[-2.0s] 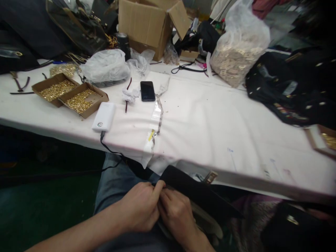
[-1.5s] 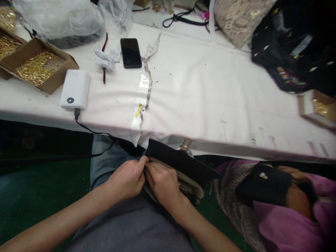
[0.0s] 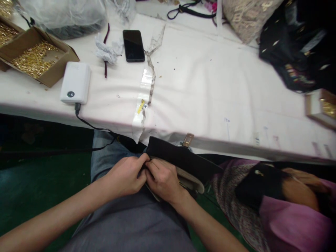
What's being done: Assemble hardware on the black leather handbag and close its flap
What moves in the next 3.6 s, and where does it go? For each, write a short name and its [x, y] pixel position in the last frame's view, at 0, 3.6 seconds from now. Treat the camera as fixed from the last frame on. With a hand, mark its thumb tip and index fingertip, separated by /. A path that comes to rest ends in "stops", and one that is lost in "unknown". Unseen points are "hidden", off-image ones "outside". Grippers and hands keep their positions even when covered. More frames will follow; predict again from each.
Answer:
black leather handbag: [177, 172] [172, 194]
left hand: [142, 171]/[148, 165] [139, 177]/[147, 180]
right hand: [147, 168]/[146, 169] [123, 213]/[130, 201]

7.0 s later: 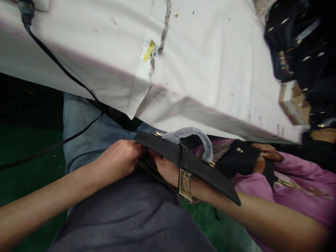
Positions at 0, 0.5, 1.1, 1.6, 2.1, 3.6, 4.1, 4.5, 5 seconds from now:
black leather handbag: [178, 169] [179, 169] [180, 163] [181, 162] [181, 159] stops
left hand: [139, 152]/[144, 155] [139, 150]/[144, 153] [139, 148]/[147, 150] [140, 149]/[147, 149] [139, 150]/[146, 152] [139, 149]/[146, 140] stops

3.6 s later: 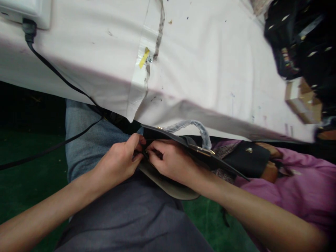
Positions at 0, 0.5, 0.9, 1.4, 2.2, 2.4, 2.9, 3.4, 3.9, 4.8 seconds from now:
right hand: [152, 151]/[147, 154] [153, 149]/[150, 152] [152, 149]/[149, 153] [151, 151]/[151, 155] [153, 154]/[151, 159] [152, 154]/[150, 158] [151, 154]/[149, 160] [151, 158]/[151, 165] [147, 160]/[147, 159] [149, 157]/[144, 158]

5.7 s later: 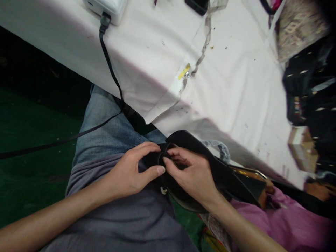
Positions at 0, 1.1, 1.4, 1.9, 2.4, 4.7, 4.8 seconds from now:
black leather handbag: [198, 174] [196, 173] [194, 175] [188, 181] [187, 183] [181, 184] [180, 183]
left hand: [161, 167]/[164, 152] [154, 157]/[161, 161] [155, 156]/[166, 156] [155, 157]/[167, 156] [154, 158]/[165, 154] [153, 168]/[160, 168] [153, 169]/[160, 168]
right hand: [166, 158]/[165, 155] [164, 160]/[162, 160] [163, 161]/[161, 160] [165, 157]/[159, 153] [164, 163]/[161, 158] unknown

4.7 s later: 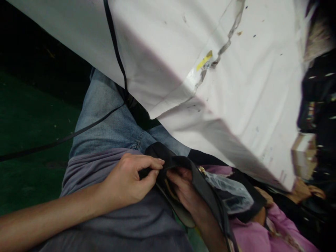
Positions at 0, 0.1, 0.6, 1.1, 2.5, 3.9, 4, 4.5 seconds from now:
black leather handbag: [188, 190] [187, 189] [188, 189] [191, 187] [191, 184] [197, 170] stops
left hand: [157, 169]/[165, 171] [157, 170]/[165, 170] [157, 169]/[166, 168] [161, 169]/[169, 170] [169, 182]/[177, 164] [177, 169]/[188, 163] [177, 170]/[188, 164] [181, 174]/[188, 165]

